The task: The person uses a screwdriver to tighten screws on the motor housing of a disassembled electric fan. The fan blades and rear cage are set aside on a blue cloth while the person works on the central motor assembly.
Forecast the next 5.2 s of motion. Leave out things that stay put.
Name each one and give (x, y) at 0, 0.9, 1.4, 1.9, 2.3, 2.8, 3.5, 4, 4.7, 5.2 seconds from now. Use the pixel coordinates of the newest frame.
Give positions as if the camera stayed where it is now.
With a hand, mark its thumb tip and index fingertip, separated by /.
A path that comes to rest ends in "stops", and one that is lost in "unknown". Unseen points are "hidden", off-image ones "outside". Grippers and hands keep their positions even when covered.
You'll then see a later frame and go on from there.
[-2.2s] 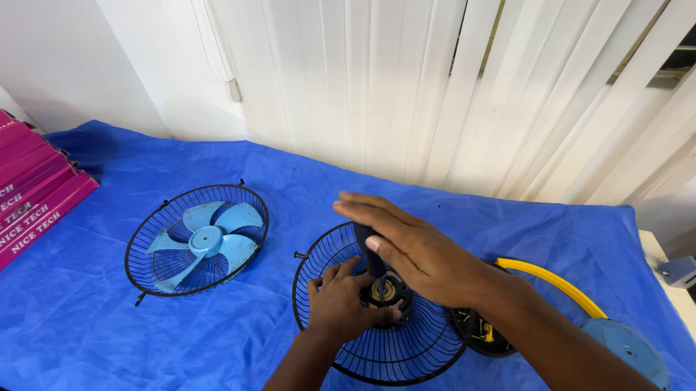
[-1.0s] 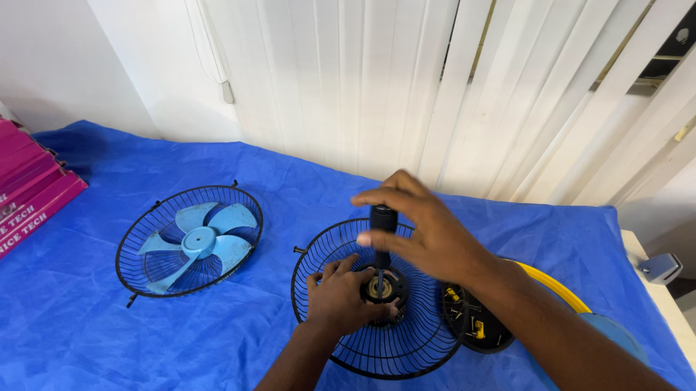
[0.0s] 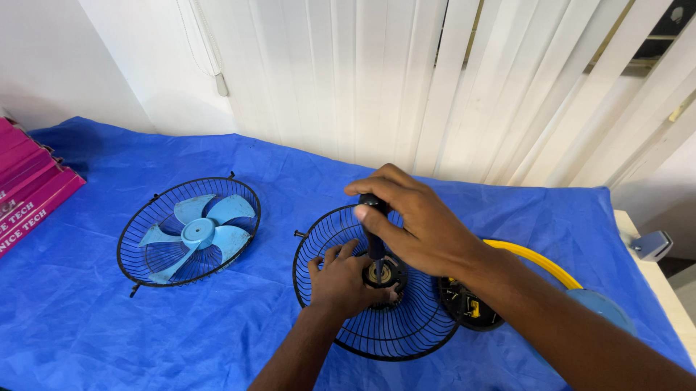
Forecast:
black-handled screwdriver: (375, 237) (377, 238) (383, 236) (393, 243) (382, 251) (376, 240) (366, 222) (372, 226) (373, 228) (379, 226)
left hand: (394, 303)/(377, 264) (392, 298)/(376, 259) (398, 298)/(372, 256) (373, 313)/(373, 255) (404, 311)/(369, 242) (409, 304)/(373, 251) (412, 297)/(372, 250) (414, 297)/(374, 253) (415, 285)/(370, 244) (422, 285)/(375, 229)
right hand: (355, 213)/(343, 187) (366, 229)/(349, 194) (353, 232)/(372, 205) (378, 248)/(369, 209) (375, 247)/(348, 211) (362, 236)/(353, 197) (355, 221)/(344, 200) (352, 222)/(352, 193) (375, 222)/(354, 176) (383, 225)/(356, 186)

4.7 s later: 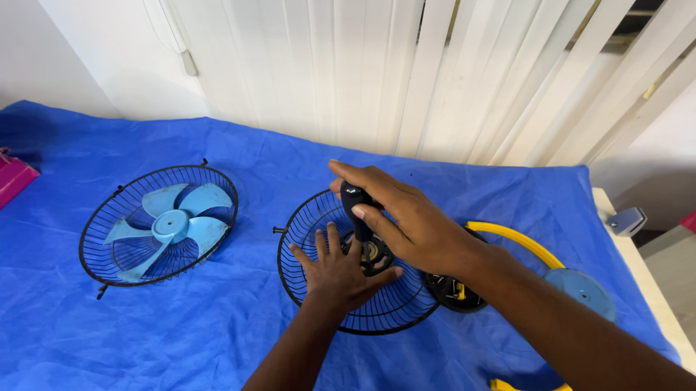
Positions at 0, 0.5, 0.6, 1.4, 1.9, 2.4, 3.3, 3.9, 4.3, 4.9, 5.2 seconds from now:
black-handled screwdriver: (358, 219) (363, 217) (364, 220) (351, 238) (392, 219) (383, 218) (396, 226) (387, 215) (385, 230) (374, 211) (374, 208)
left hand: (402, 273)/(355, 232) (410, 272)/(360, 217) (409, 270)/(360, 216) (404, 258)/(388, 228) (405, 265)/(354, 220) (408, 286)/(359, 223) (407, 290)/(361, 225) (404, 288)/(361, 222) (402, 293)/(362, 219) (401, 287)/(360, 221) (401, 286)/(359, 219)
right hand: (359, 213)/(335, 164) (368, 216)/(338, 175) (372, 221)/(342, 181) (339, 257)/(327, 217) (371, 221)/(386, 182) (390, 204)/(369, 163) (395, 172)/(407, 203) (380, 143)/(389, 193) (388, 162)/(379, 211) (373, 186)/(339, 173) (371, 178)/(314, 133)

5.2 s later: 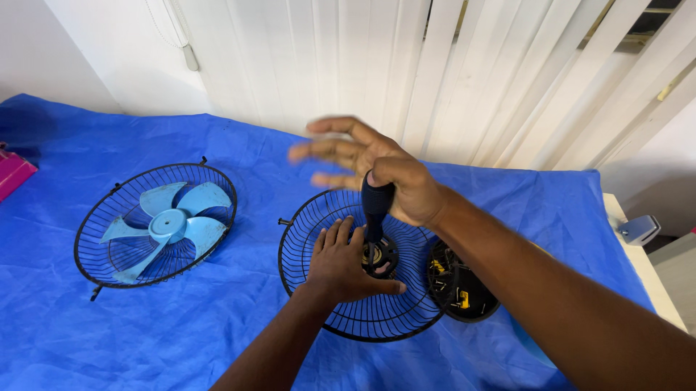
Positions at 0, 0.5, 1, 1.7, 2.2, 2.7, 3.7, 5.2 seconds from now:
black-handled screwdriver: (375, 215) (381, 223) (385, 229) (391, 240) (367, 246) (368, 246) (378, 231) (384, 215)
left hand: (401, 294)/(359, 223) (397, 305)/(373, 250) (401, 304)/(382, 237) (398, 286)/(379, 225) (394, 291)/(383, 249) (404, 306)/(378, 240) (419, 287)/(383, 231) (412, 287)/(368, 227)
right hand: (373, 184)/(314, 133) (381, 172)/(364, 187) (350, 173)/(356, 217) (353, 215)/(362, 252) (330, 239)/(331, 258) (326, 228)/(324, 248) (350, 187)/(355, 217) (377, 179)/(368, 188)

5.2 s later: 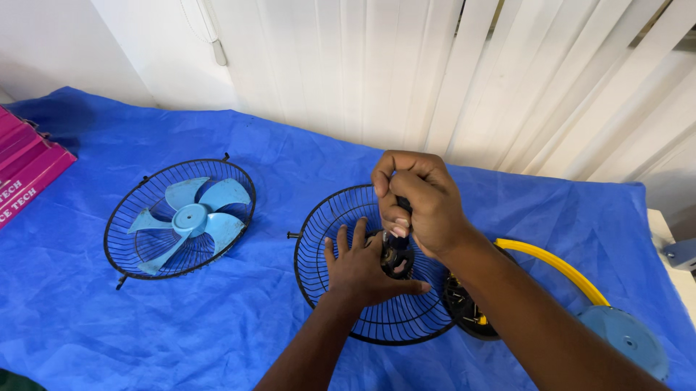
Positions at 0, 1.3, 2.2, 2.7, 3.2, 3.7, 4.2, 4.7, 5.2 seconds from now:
black-handled screwdriver: (400, 223) (388, 225) (409, 229) (409, 223) (411, 229) (411, 205) (403, 207) (422, 207) (409, 207)
left hand: (427, 295)/(385, 231) (406, 273)/(383, 217) (424, 320)/(389, 232) (434, 301)/(387, 225) (431, 293)/(381, 224) (433, 295)/(388, 227) stops
right hand: (394, 185)/(385, 194) (367, 211)/(358, 222) (393, 193)/(389, 201) (381, 201)/(400, 188) (379, 216)/(397, 181) (398, 207)/(402, 151) (387, 206)/(394, 154) (412, 205)/(424, 155) (411, 206)/(398, 155)

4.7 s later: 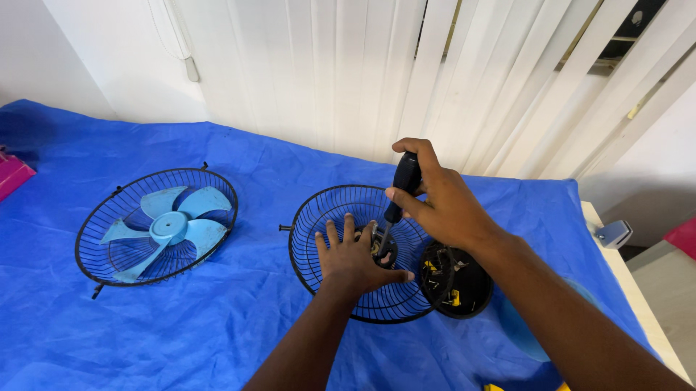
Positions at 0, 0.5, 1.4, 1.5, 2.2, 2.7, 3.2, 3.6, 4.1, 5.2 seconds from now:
black-handled screwdriver: (399, 197) (389, 195) (391, 195) (388, 195) (386, 196) (382, 199) (386, 207) stops
right hand: (391, 194)/(399, 152) (390, 195)/(377, 151) (372, 199)/(384, 148) (384, 193)/(381, 149) (390, 195)/(378, 145) (384, 200)/(377, 152) (389, 214)/(384, 153) (385, 212)/(375, 157) (389, 208)/(377, 164) (377, 173)/(378, 194)

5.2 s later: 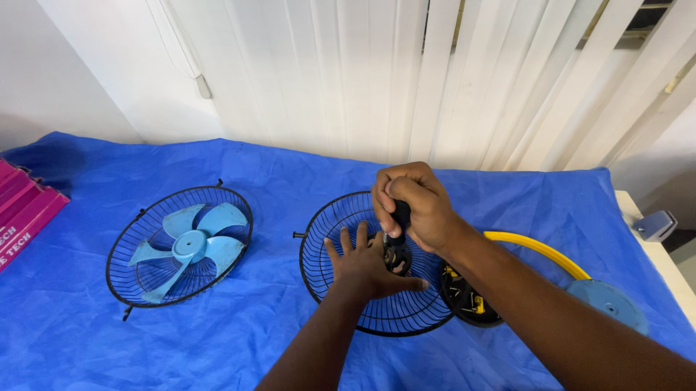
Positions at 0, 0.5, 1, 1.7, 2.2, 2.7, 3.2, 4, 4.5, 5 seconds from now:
black-handled screwdriver: (398, 223) (400, 232) (396, 233) (386, 217) (383, 219) (381, 221) (377, 230) (371, 213) (378, 206) (377, 200)
left hand: (425, 293)/(384, 228) (422, 299)/(383, 231) (421, 302)/(390, 229) (422, 294)/(373, 235) (422, 293)/(379, 228) (423, 292)/(376, 231) (412, 276)/(379, 222) (428, 281)/(373, 235) (427, 281)/(373, 230) (408, 258)/(375, 246)
right hand: (386, 186)/(388, 208) (401, 194)/(400, 218) (402, 197)/(393, 221) (371, 176)/(339, 122) (369, 175)/(353, 178) (366, 199)/(355, 206) (359, 219)/(344, 213) (355, 211)/(356, 206) (346, 176)/(350, 184) (346, 177)/(351, 185)

